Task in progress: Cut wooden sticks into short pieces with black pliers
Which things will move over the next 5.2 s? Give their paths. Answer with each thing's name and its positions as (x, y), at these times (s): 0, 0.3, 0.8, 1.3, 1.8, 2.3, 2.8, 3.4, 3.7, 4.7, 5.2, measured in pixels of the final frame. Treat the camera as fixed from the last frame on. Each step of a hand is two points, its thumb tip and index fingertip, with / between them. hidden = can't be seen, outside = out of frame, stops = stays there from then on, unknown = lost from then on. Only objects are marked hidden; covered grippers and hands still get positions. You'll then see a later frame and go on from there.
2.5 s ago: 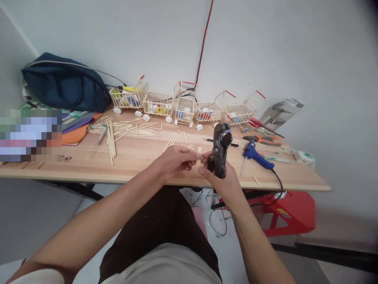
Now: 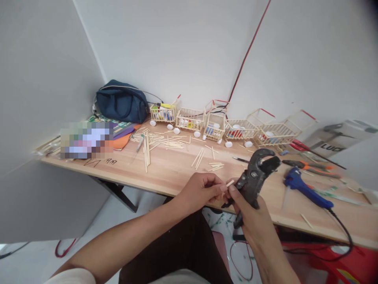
black cutting pliers: (252, 183) (242, 179) (243, 179) (240, 180) (241, 181) (245, 172) (248, 171) (249, 172) (247, 172) (259, 183) (247, 188)
short wooden stick: (230, 184) (221, 182) (223, 187) (222, 189) (222, 189) (222, 182) (223, 183) (225, 188) (225, 190) (226, 183) (223, 189)
short wooden stick: hidden hidden hidden hidden hidden (193, 155) (220, 187) (222, 191) (222, 192) (219, 182) (219, 183)
left hand: (233, 188)/(225, 194) (223, 186)/(217, 195) (172, 141)/(177, 142) (183, 143)/(185, 146) (187, 145)/(188, 146) (198, 153)/(196, 153) (232, 182)/(221, 188) (234, 186)/(224, 194) (234, 188)/(227, 197) (229, 191)/(222, 181) (228, 181)/(227, 189)
right hand: (229, 186)/(228, 184) (221, 185)/(220, 184) (225, 179)/(224, 181) (223, 182)/(222, 183) (224, 182)/(222, 182) (224, 176)/(224, 176) (227, 178)/(225, 176) (228, 183)/(226, 179) (228, 184)/(224, 179) (236, 185)/(233, 191) (227, 193)/(222, 190)

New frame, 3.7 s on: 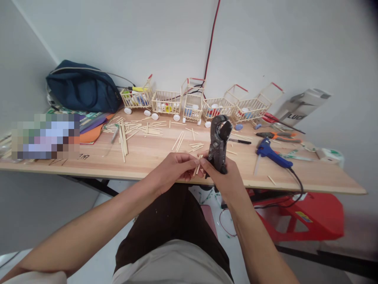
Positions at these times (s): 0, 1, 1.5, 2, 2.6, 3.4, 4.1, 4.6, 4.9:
black cutting pliers: (218, 147) (229, 155) (218, 161) (219, 166) (215, 165) (216, 168) stops
short wooden stick: (196, 168) (193, 160) (192, 160) (194, 160) (195, 162) (197, 162) (199, 163) stops
left hand: (205, 162)/(201, 172) (201, 166)/(197, 159) (200, 157)/(201, 165) (206, 162)/(203, 169) (206, 166)/(194, 178) (206, 163)/(197, 174) (209, 166)/(201, 174) (209, 165)/(203, 173) (210, 165)/(200, 174)
right hand: (201, 160)/(200, 157) (208, 160)/(207, 166) (201, 169)/(198, 167) (200, 174)/(202, 177) (199, 174)/(197, 181) (197, 178)/(197, 181) (199, 178)/(201, 179) stops

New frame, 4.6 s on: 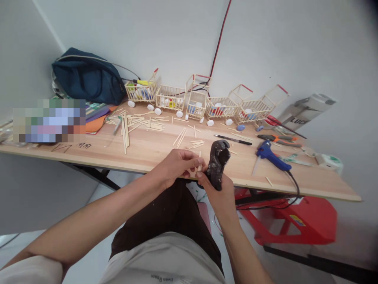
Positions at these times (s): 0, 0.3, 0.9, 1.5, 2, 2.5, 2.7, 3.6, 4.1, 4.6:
black cutting pliers: (216, 165) (216, 165) (218, 166) (217, 175) (213, 174) (217, 180) (228, 197) (237, 224) (234, 222) (234, 220)
short wooden stick: (200, 165) (200, 165) (196, 155) (201, 165) (200, 165) hidden hidden hidden hidden hidden
left hand: (209, 160)/(203, 168) (210, 161)/(200, 169) (202, 162)/(194, 169) (203, 172)/(197, 178) (199, 168)/(193, 178) (198, 177)/(202, 180) (209, 195)/(214, 197) (224, 216)/(226, 222) (221, 213)/(223, 218) (220, 212)/(222, 216)
right hand: (199, 172)/(201, 174) (200, 172)/(202, 173) (208, 173)/(202, 173) (221, 182)/(211, 189) (214, 184)/(220, 197) (219, 191)/(223, 207) (231, 210)/(234, 226) (237, 233)/(241, 255) (235, 230)/(239, 252) (234, 229)/(241, 251)

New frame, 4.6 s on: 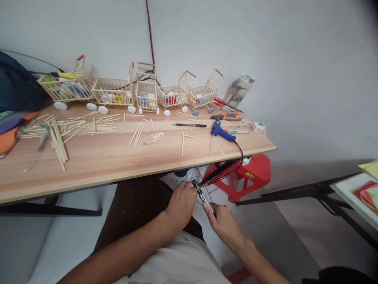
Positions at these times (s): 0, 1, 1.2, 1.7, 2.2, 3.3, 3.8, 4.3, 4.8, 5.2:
black cutting pliers: (203, 196) (192, 156) (186, 155) (184, 146) (181, 148) (212, 138) (264, 132) (267, 134) (271, 136) (263, 135)
small bunch of long wooden sticks: (137, 134) (137, 134) (137, 134) (137, 134) (137, 134) (130, 127) (122, 114) (171, 137) (176, 139) (176, 139)
left hand: (190, 195)/(193, 197) (153, 133)/(149, 136) (151, 134)/(150, 135) (141, 120)/(141, 123) (141, 122)/(144, 124) (130, 133)/(129, 134) (123, 128)/(122, 133) (175, 144)/(171, 144) (174, 139)/(175, 146) (179, 158)/(183, 148)
right hand: (203, 204)/(211, 219) (198, 149)/(179, 164) (194, 146)/(172, 165) (192, 137)/(172, 156) (188, 140)/(169, 157) (221, 134)/(201, 142) (280, 129)/(254, 138) (280, 128)/(257, 135) (282, 132)/(261, 138) (276, 131)/(253, 133)

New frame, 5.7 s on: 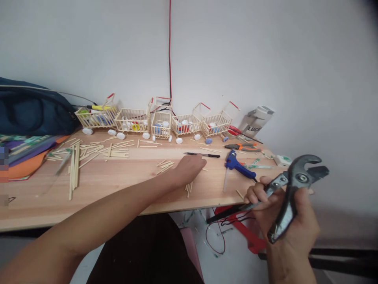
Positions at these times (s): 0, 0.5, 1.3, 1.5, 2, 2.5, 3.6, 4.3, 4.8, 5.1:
black cutting pliers: (292, 191) (258, 186) (258, 184) (259, 185) (257, 185) (221, 180) (242, 175) (217, 164) (220, 168) (220, 161)
long wooden stick: (192, 186) (172, 155) (194, 184) (196, 177) stops
left hand: (200, 167)/(200, 168) (184, 157)/(186, 157) (208, 170)/(208, 173) (198, 168)/(202, 163) (192, 191)/(195, 180) (141, 150)/(140, 145) unknown
right hand: (306, 188)/(271, 183) (265, 182)/(239, 182) (266, 181)/(236, 180) (266, 182)/(237, 180) (262, 181)/(235, 179) (224, 172)/(207, 181) (243, 174)/(229, 179) (216, 163)/(202, 168) (219, 168)/(205, 174) (214, 157)/(203, 158)

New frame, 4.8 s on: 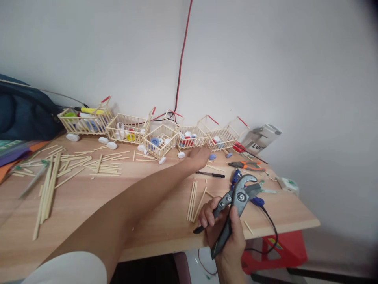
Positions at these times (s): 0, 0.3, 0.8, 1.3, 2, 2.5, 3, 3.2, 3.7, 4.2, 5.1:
black cutting pliers: (234, 205) (236, 196) (187, 177) (148, 166) (158, 164) (154, 164) (156, 162) (159, 163) (148, 177) (152, 196) (181, 183)
short wooden stick: hidden hidden (142, 191) (129, 181) (133, 187) (127, 181) (114, 163) (62, 155) (88, 206) (110, 224) (140, 197)
short wooden stick: hidden (195, 162) (165, 190) (136, 187) (140, 182) (135, 177) (117, 161) (65, 152) hidden hidden hidden
right hand: (232, 204)/(215, 210) (228, 191)/(213, 189) (167, 183)/(170, 184) (133, 178)/(142, 184) (141, 175)/(148, 178) (139, 178)/(143, 170) (141, 172)/(143, 165) (147, 169)/(141, 171) (137, 180)/(127, 186) (131, 218)/(123, 199) (164, 196)/(154, 188)

